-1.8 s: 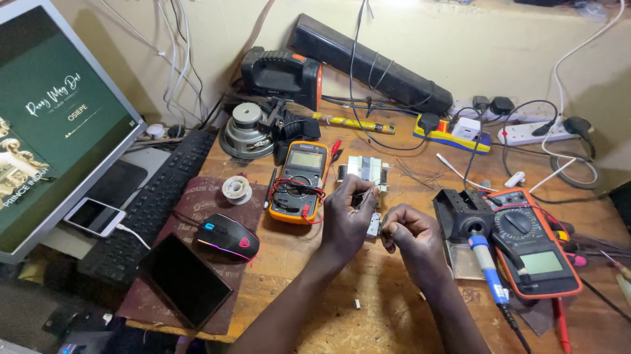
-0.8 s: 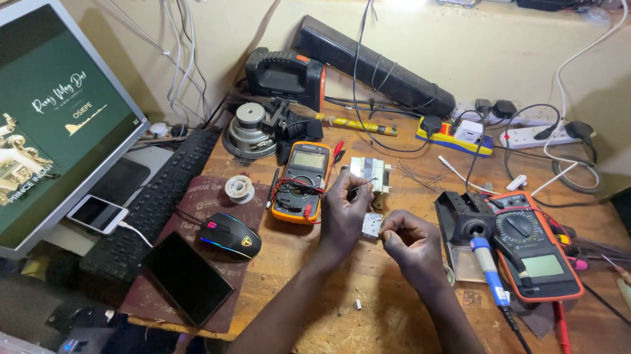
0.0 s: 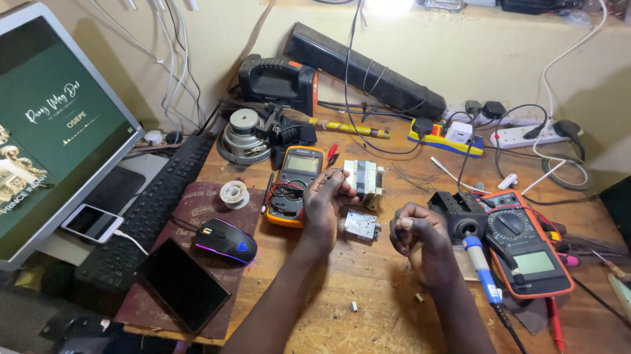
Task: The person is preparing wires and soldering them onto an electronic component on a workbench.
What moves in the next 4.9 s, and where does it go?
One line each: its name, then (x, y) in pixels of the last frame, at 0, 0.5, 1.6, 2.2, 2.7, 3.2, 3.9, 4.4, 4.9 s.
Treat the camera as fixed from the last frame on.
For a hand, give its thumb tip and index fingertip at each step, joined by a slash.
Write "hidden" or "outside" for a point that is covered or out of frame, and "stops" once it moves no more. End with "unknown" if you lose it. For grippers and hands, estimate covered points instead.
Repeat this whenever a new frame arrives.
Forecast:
thin wire strands: (396, 222) (393, 223) (381, 215) (394, 210) (387, 215) (389, 223) (390, 214) (385, 220) (377, 224)
left hand: (339, 174)/(348, 175) (385, 211)/(378, 188) (391, 196)/(386, 196) (402, 222)/(390, 198) (381, 203)/(384, 203) (373, 194)/(379, 197) (385, 204)/(389, 199) (384, 212)/(381, 211) (376, 217)/(372, 219)
right hand: (401, 220)/(397, 226) (401, 218)/(395, 224) (386, 220)/(382, 223) (401, 199)/(397, 196) (391, 208)/(389, 207) (396, 217)/(389, 218) (392, 212)/(388, 208) (378, 219)/(385, 221) (367, 228)/(370, 225)

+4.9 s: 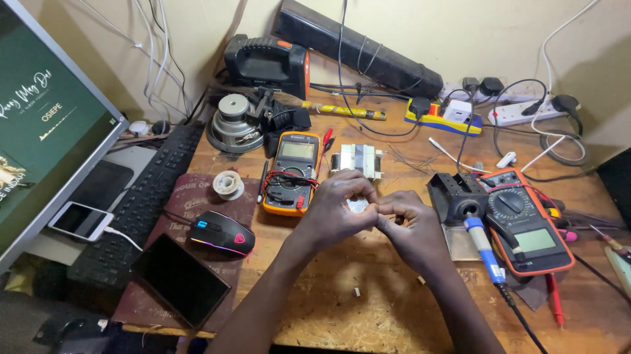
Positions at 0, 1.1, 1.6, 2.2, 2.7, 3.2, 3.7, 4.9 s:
thin wire strands: (378, 210) (341, 234) hidden hidden hidden hidden hidden hidden
short thin wire: hidden (393, 215) (400, 214) (401, 200) (392, 199) (411, 202) (406, 199) (401, 196)
left hand: (376, 204)/(372, 206) (344, 226)/(340, 221) (391, 223)/(391, 214) (398, 208)/(395, 205) (389, 200)/(388, 205) (400, 219)/(396, 215) (398, 200)/(406, 192) (393, 200)/(406, 188)
right hand: (367, 215)/(369, 212) (324, 254)/(333, 255) (405, 221)/(406, 215) (407, 199)/(406, 197) (401, 196)/(398, 195) (422, 187)/(418, 187) (413, 201)/(414, 200) (406, 200)/(397, 195)

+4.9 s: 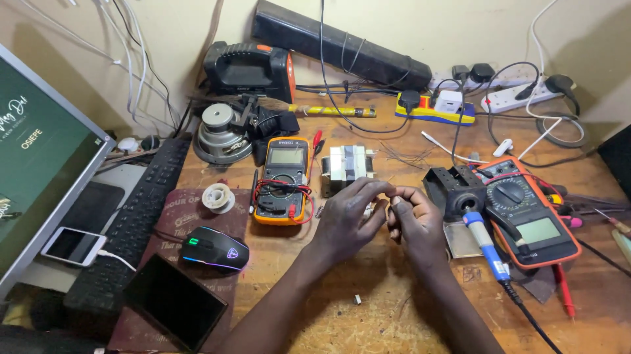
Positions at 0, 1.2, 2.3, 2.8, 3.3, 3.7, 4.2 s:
short thin wire: (390, 199) (384, 209) (382, 207) (383, 215) (405, 207) (412, 210) (400, 197)
left hand: (383, 203)/(395, 189) (381, 202)/(379, 202) (379, 204)/(377, 205) (381, 205)/(376, 208) (399, 218)/(397, 203) (391, 212)/(390, 210) (390, 193)/(391, 193)
right hand: (398, 200)/(388, 196) (382, 212)/(389, 210) (383, 216)/(381, 211) (382, 215)/(391, 219) (427, 172)/(428, 187) (461, 158)/(452, 178) (425, 173)/(427, 182)

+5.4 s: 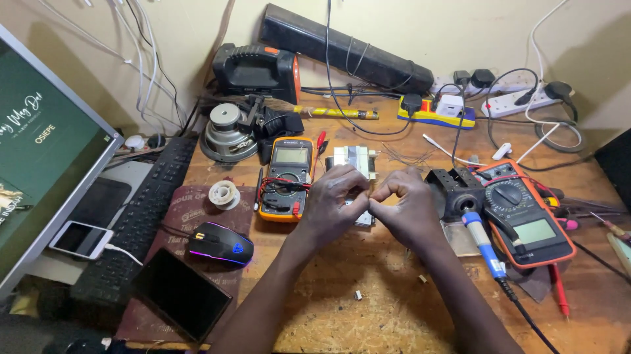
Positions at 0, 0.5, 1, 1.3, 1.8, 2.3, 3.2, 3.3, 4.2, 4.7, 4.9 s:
short thin wire: (370, 199) (365, 196) (366, 209) (330, 250) (336, 254) stops
short thin wire: hidden hidden hidden hidden (402, 224) (405, 210) (384, 189) (383, 191) (375, 202) stops
left hand: (369, 191)/(367, 193) (362, 193)/(359, 193) (363, 199)/(357, 202) (348, 174)/(353, 171) (359, 183)/(358, 183) (400, 224)/(399, 215) (384, 193)/(383, 186) (383, 194)/(383, 187) (377, 197)/(375, 197) stops
right hand: (370, 200)/(372, 201) (361, 204)/(361, 186) (359, 217)/(360, 217) (326, 250)/(336, 247) (402, 225)/(404, 214) (410, 200)/(406, 199) (388, 193)/(384, 196) (387, 194)/(384, 198) (370, 211)/(377, 198) (374, 211)/(381, 210) (374, 205)/(388, 213)

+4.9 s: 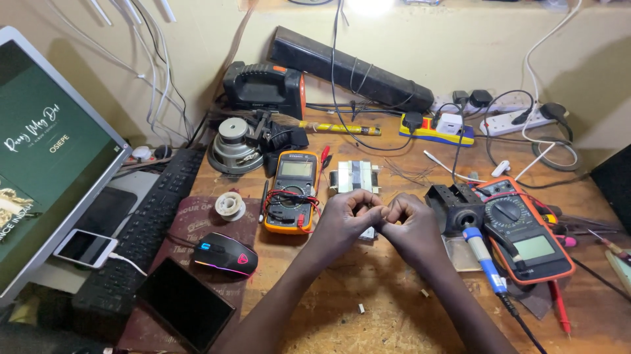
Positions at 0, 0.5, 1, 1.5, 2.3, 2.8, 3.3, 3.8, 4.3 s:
short thin wire: (383, 214) (399, 195) (382, 203) (382, 203) (380, 195) (380, 204) (379, 208) (356, 238) (336, 279)
left hand: (383, 209)/(382, 210) (384, 205)/(387, 206) (377, 203)/(380, 198) (376, 201)/(381, 190) (360, 202)/(361, 187) (378, 197)/(379, 197) (377, 201)/(377, 202) (372, 200)/(371, 203) (368, 197)/(367, 191)
right hand: (377, 218)/(391, 226) (406, 188)/(422, 202) (385, 205)/(379, 203) (388, 203)/(381, 204) (400, 202)/(386, 200) (380, 207)/(379, 198) (375, 217)/(376, 204) (359, 238)/(372, 241) (408, 237)/(411, 229)

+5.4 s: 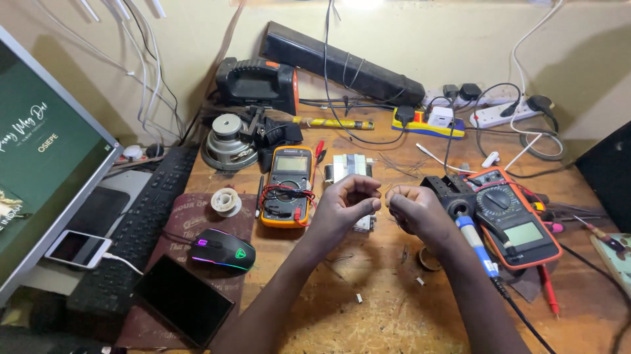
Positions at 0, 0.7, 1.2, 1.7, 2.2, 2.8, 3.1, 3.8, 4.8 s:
thin copper wire: (390, 193) (376, 194) (375, 195) (374, 194) (373, 201) (374, 200) (388, 190) (382, 188) (394, 182)
left hand: (381, 202)/(380, 186) (371, 188)/(372, 183) (358, 188)/(369, 183) (373, 191)/(374, 189) (372, 197)/(371, 196) (374, 194)/(374, 194) (380, 207)/(378, 194) (367, 189)/(376, 187) (389, 189)/(391, 179)
right hand: (388, 199)/(391, 210) (382, 201)/(372, 196) (384, 201)/(378, 199) (373, 193)/(363, 184) (369, 204)/(374, 198) (367, 201)/(370, 200) (399, 171)/(398, 178) (393, 168)/(392, 184) (404, 169)/(401, 178)

